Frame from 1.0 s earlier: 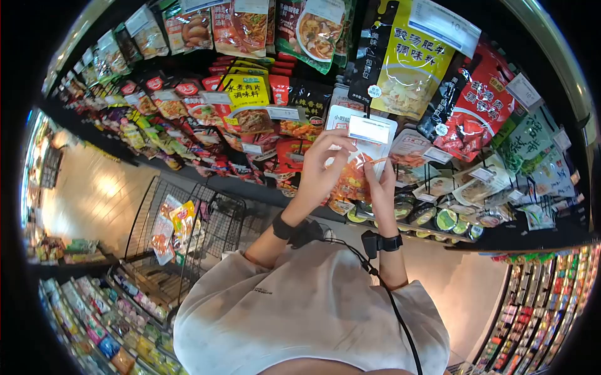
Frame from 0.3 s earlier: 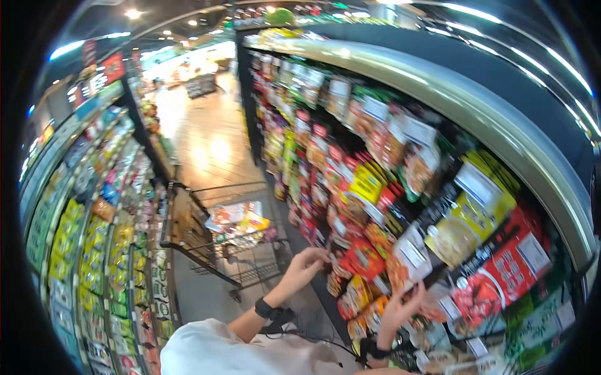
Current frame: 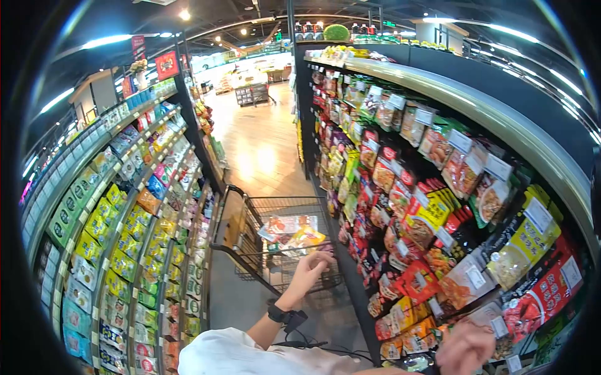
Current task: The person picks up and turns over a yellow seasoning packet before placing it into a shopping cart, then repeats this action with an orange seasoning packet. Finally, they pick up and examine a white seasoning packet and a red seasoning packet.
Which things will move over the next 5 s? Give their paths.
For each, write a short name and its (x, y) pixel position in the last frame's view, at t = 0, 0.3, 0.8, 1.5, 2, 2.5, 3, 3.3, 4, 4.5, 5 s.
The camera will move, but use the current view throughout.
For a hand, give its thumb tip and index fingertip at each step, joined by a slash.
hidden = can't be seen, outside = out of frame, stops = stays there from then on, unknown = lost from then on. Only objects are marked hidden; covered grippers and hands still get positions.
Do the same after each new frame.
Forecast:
yellow seasoning packet: (306, 238) (306, 238) (306, 238) (306, 238) (306, 238) (306, 238) (306, 238) (306, 238) (306, 238) (304, 247) (300, 249)
left hand: (326, 263)/(332, 262) (281, 252)/(286, 252) (242, 247)/(248, 247) (264, 254)/(269, 253) (275, 259)/(281, 259) (276, 265)/(282, 266) (294, 290)/(299, 291) (263, 273)/(268, 273) (208, 227)/(212, 227) (210, 219)/(214, 221) (226, 205)/(229, 206)
right hand: (467, 368)/(475, 331) outside outside outside outside outside (372, 317)/(369, 321) (334, 289)/(333, 298) (267, 217)/(268, 222) (315, 228)/(318, 227) (309, 234)/(315, 235)

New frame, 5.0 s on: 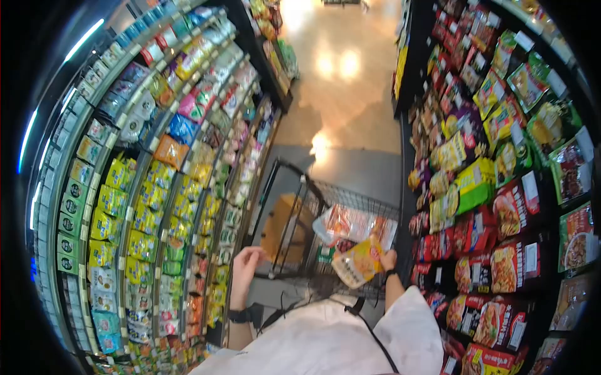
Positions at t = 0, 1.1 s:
yellow seasoning packet: (359, 262) outside
left hand: (256, 252)/(262, 251) outside
right hand: (378, 252)/(384, 254) outside

